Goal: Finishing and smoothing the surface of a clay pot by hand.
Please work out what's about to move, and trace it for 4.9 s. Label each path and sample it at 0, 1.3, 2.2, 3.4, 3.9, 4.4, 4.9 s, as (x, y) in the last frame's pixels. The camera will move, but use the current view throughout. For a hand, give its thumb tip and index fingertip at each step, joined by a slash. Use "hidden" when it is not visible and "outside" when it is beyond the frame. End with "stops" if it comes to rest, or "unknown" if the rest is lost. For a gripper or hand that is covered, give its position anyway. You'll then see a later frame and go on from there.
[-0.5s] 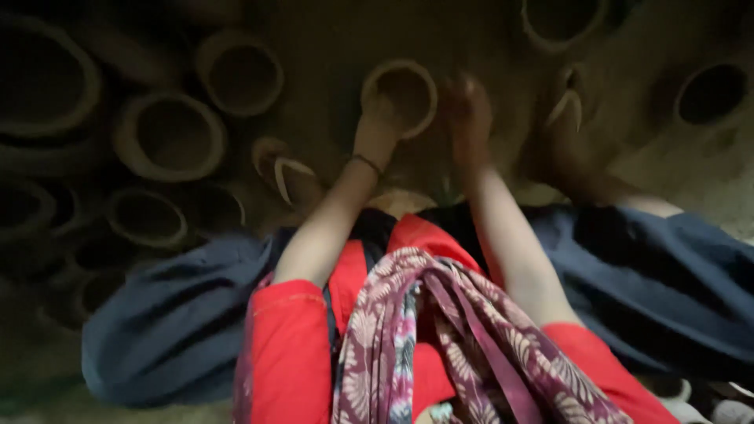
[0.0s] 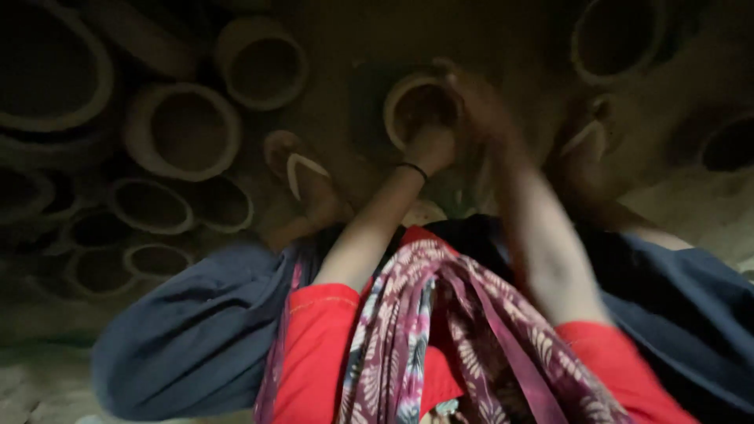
small round clay pot: (423, 112) (412, 111) (413, 164) (426, 120) (424, 128) (413, 137) (411, 132)
left hand: (446, 139)/(446, 141) (439, 123)/(431, 99) (445, 153)/(445, 144) (438, 150)/(440, 142) (444, 154)/(447, 126) (436, 154)/(439, 148) (443, 158)/(443, 148)
right hand: (449, 69)/(436, 55) (468, 84)/(448, 75) (371, 171)/(355, 150) (444, 109)/(452, 92) (449, 93)/(443, 85) (387, 113)/(381, 111) (407, 125)/(399, 98)

